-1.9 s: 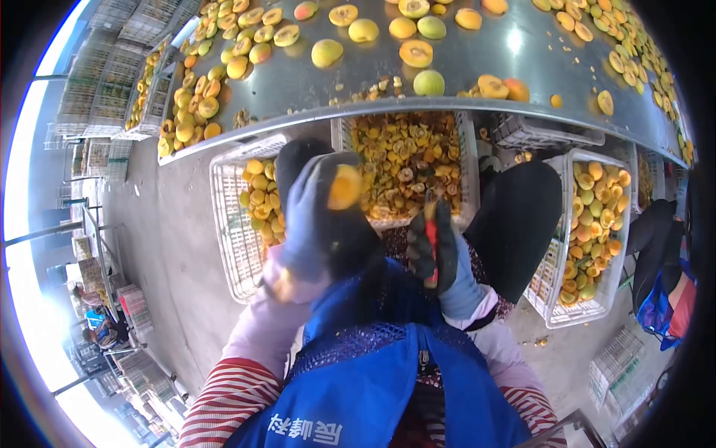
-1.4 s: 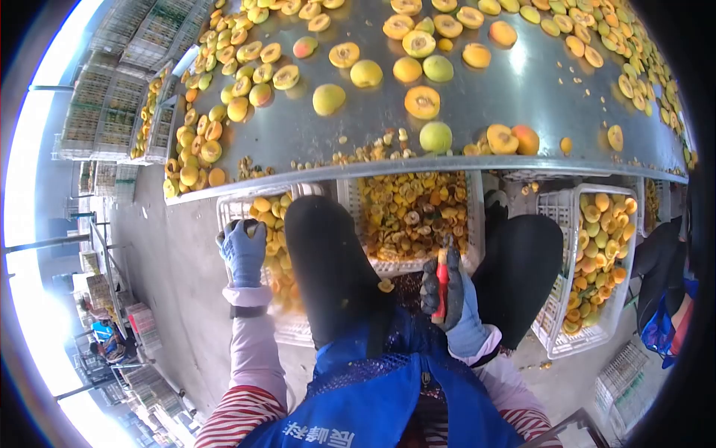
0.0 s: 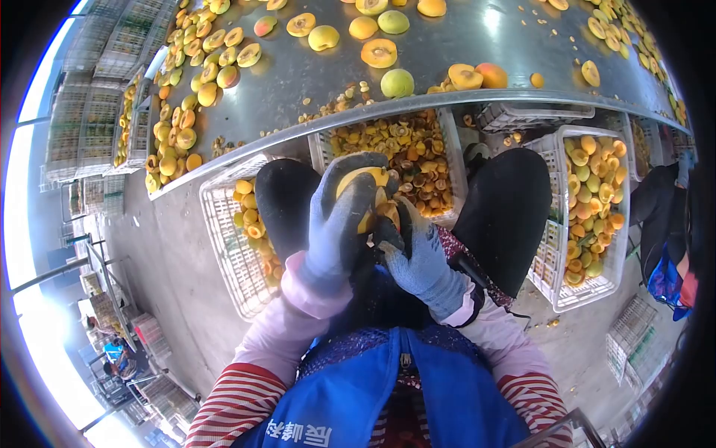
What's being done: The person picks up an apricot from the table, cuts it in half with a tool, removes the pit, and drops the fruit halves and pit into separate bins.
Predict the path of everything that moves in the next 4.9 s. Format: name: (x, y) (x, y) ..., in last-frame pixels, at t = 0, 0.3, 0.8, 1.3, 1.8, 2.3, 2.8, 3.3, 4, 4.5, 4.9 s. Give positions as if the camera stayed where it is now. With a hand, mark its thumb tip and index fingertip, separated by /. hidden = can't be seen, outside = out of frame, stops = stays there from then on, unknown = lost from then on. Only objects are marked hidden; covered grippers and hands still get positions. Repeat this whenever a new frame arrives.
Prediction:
red-handled pitting tool: (389, 213) (393, 218) (394, 250) (391, 262) (388, 271) (410, 247) (402, 220) (423, 186) (396, 215) (396, 244) (395, 248)
yellow-green apricot half: (365, 190) (372, 196) (378, 195) (374, 209) (383, 230) (341, 217) hidden hidden hidden hidden hidden
green apricot half: (397, 83) (397, 83) (397, 83) (397, 83) (397, 83) (397, 83) (397, 83) (380, 146) (374, 203) (382, 214) (391, 222)
left hand: (370, 183)/(379, 162) (377, 188)/(391, 171) (403, 198)/(404, 175) (394, 217)/(397, 196) (380, 218)/(398, 209) (323, 199)/(339, 190) (385, 90)/(361, 76) (378, 151)/(388, 126) (368, 200)/(363, 161) (376, 219)/(384, 192) (390, 207)/(399, 205)
right hand: (379, 235)/(387, 199) (380, 240)/(385, 210) (403, 224)/(384, 253) (400, 232)/(382, 273) (396, 243)/(380, 282) (422, 223)/(405, 258) (413, 195)/(389, 222) (428, 163)/(405, 181) (383, 234)/(397, 209) (387, 265)/(402, 232) (382, 270)/(392, 242)

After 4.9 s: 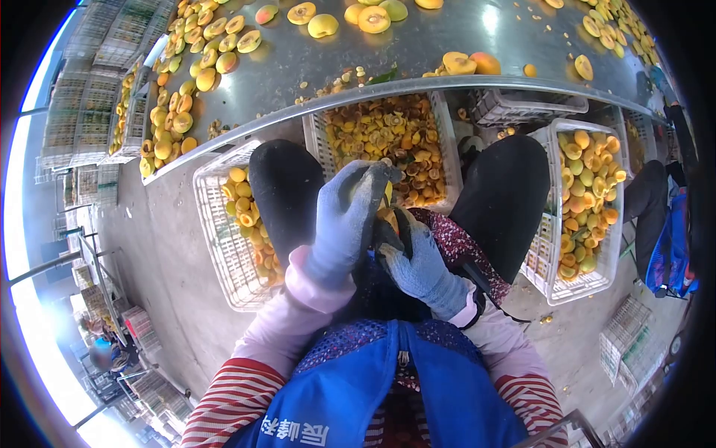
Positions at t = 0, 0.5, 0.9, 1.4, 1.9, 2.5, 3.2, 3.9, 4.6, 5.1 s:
red-handled pitting tool: (388, 217) (386, 219) (393, 211) (391, 217) (393, 230) (394, 244) (396, 215) (410, 146) (379, 177) (392, 190)
green apricot half: (384, 194) (362, 191) (373, 187) (363, 192) (384, 192) (392, 201) (214, 180) hidden hidden hidden
yellow apricot half: (322, 26) (322, 26) (322, 26) (322, 26) (322, 26) (322, 26) (322, 26) (366, 62) (364, 146) (375, 160)
left hand: (383, 171)/(392, 173) (382, 177)/(385, 176) (377, 168)/(389, 165) (388, 177)/(392, 171) (402, 183)/(407, 183) (391, 182)/(408, 189) (220, 177)/(212, 169) (364, 36)/(371, 36) (354, 132)/(365, 113) (383, 159)/(386, 129)
right hand: (375, 240)/(385, 212) (372, 241)/(379, 209) (381, 235)/(386, 202) (381, 240)/(376, 213) (392, 235)/(374, 227) (395, 217)/(381, 255) (405, 187)/(382, 216) (408, 144)/(396, 152) (362, 200)/(370, 178) (378, 213)/(384, 187)

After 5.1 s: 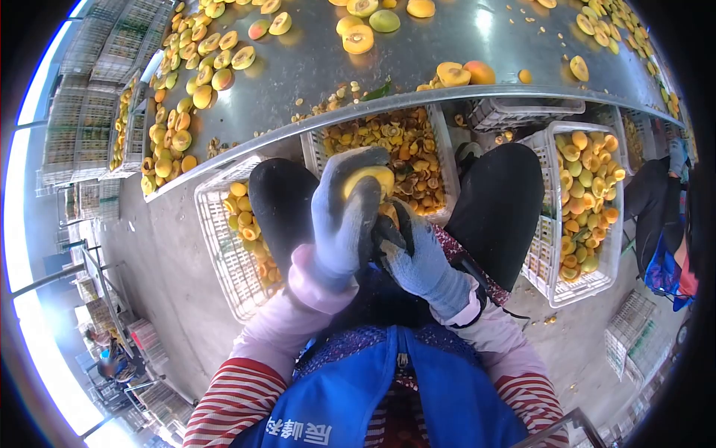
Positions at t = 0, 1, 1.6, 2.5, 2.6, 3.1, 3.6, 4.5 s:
red-handled pitting tool: (388, 214) (389, 250) (390, 253) (431, 155) (426, 166) (384, 207) (393, 216) (399, 239)
yellow apricot half: (370, 184) (380, 197) (248, 213) hidden hidden hidden hidden hidden
yellow-orange apricot half: (358, 39) (358, 39) (358, 39) (399, 138) (394, 155) (372, 188) (380, 191) (339, 203)
left hand: (377, 188)/(380, 156) (387, 187)/(401, 182) (234, 201)/(240, 187) (404, 126)/(401, 107) (392, 138)/(398, 122) (353, 164)/(374, 164) (386, 183)/(393, 176) (350, 205)/(320, 176)
right hand: (375, 237)/(380, 211) (398, 217)/(376, 259) (400, 217)/(377, 254) (414, 152)/(412, 151) (406, 166)/(406, 153) (376, 226)/(390, 206) (384, 241)/(379, 224) (404, 211)/(385, 249)

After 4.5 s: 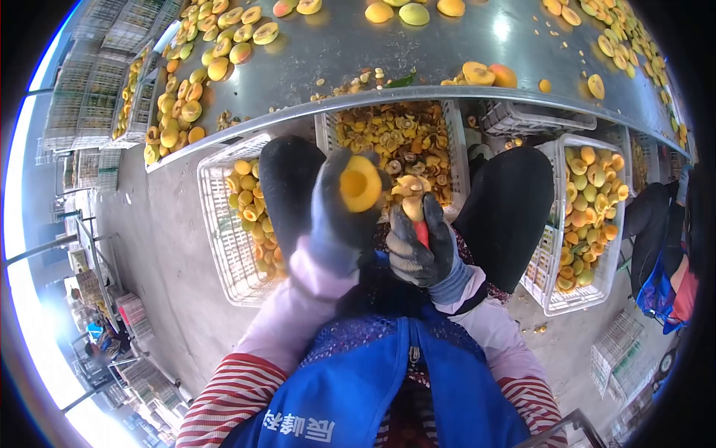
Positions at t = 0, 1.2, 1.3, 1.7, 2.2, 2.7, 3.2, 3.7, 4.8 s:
red-handled pitting tool: (418, 226) (420, 207) (421, 208) (427, 167) (432, 187) (407, 209) (400, 253) (433, 219) (396, 243)
red-orange apricot half: (503, 76) (390, 72) (391, 64) (402, 137) (396, 174) (394, 193) (396, 193) (378, 188) (390, 188)
left hand: (372, 186)/(345, 154) (384, 82)/(393, 50) (386, 79)/(392, 43) (390, 141)/(413, 113) (396, 172)/(397, 159) (381, 160)/(404, 169) (412, 186)/(419, 177) (361, 165)/(384, 164) (379, 172)/(396, 156)
right hand: (426, 198)/(405, 235) (427, 179)/(404, 202) (432, 177)/(405, 203) (425, 191)/(416, 166) (413, 190)/(420, 169) (397, 226)/(415, 204) (412, 227)/(384, 248) (443, 190)/(418, 216) (391, 245)/(374, 225)

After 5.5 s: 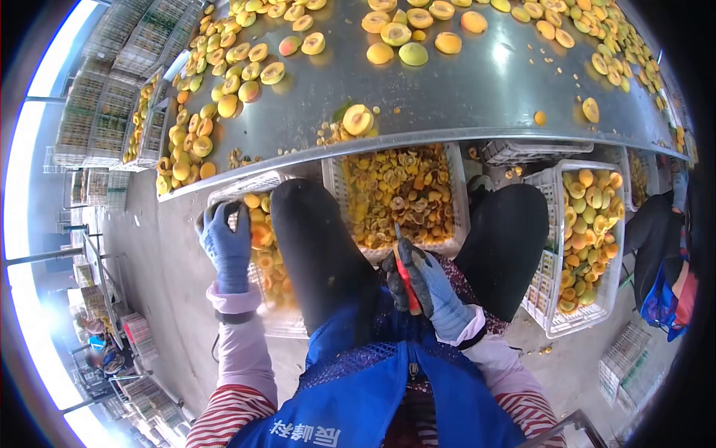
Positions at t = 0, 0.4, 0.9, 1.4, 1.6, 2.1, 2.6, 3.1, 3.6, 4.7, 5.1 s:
red-handled pitting tool: (403, 270) (412, 236) (426, 216) (405, 255) (403, 262) (410, 292) (416, 268) (386, 250) (420, 100) (386, 39) (393, 29)
golden apricot half: (357, 120) (374, 116) (396, 214) (396, 241) (387, 237) (399, 238) (363, 238) hidden hidden hidden hidden
bunch of apricot halves: (403, 31) (403, 31) (403, 31) (403, 31) (403, 31) (403, 31) (403, 31) (403, 31) (403, 31) (363, 90) (384, 101)
left hand: (247, 205)/(242, 200) (378, 123)/(373, 96) (388, 194)/(404, 194) (403, 228)/(406, 216) (404, 231)/(405, 226) (420, 238)/(423, 232) (345, 213)/(366, 216) (232, 220)/(233, 214) (265, 91)/(265, 80) (313, 38)/(318, 31) (358, 31)/(357, 23)
right hand: (406, 250)/(390, 262) (415, 223)/(403, 219) (409, 223)/(416, 199) (400, 275)/(411, 248) (397, 285)/(407, 249) (418, 264)/(396, 297) (428, 247)/(404, 272) (385, 231)/(369, 257) (406, 113)/(407, 97) (385, 43)/(375, 25) (390, 33)/(389, 21)

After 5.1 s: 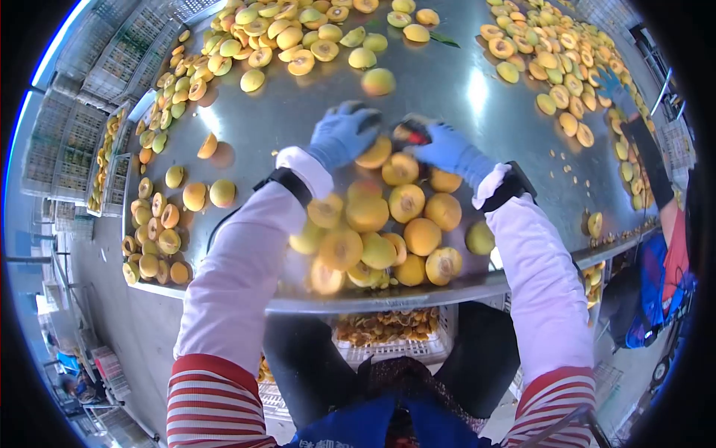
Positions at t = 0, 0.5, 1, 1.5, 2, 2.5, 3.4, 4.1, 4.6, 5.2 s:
red-handled pitting tool: (414, 136) (494, 339) (438, 393) (424, 430) (408, 436) (405, 433) (406, 422) (409, 434) (442, 444) (396, 396)
bunch of apricot halves: (386, 224) (397, 251) stops
deep yellow apricot half: hidden (357, 246) (409, 405) (401, 430) (406, 437) (407, 423) (391, 422) (394, 431) (386, 423) hidden
left hand: (365, 127)/(363, 110) (372, 244)/(362, 215) (414, 379)/(413, 360) (390, 430)/(406, 409) (393, 447)/(403, 420) (411, 423)/(416, 408) (379, 421)/(395, 403) (392, 434)/(400, 414) (379, 424)/(389, 406) (290, 317)/(267, 296)
right hand: (410, 145)/(409, 119) (504, 321)/(471, 312) (417, 408)/(430, 379) (407, 438)/(421, 425) (395, 447)/(409, 436) (409, 438)/(398, 433) (386, 431)/(405, 408) (389, 440)/(398, 424) outside/(430, 427) (389, 403)/(386, 388)

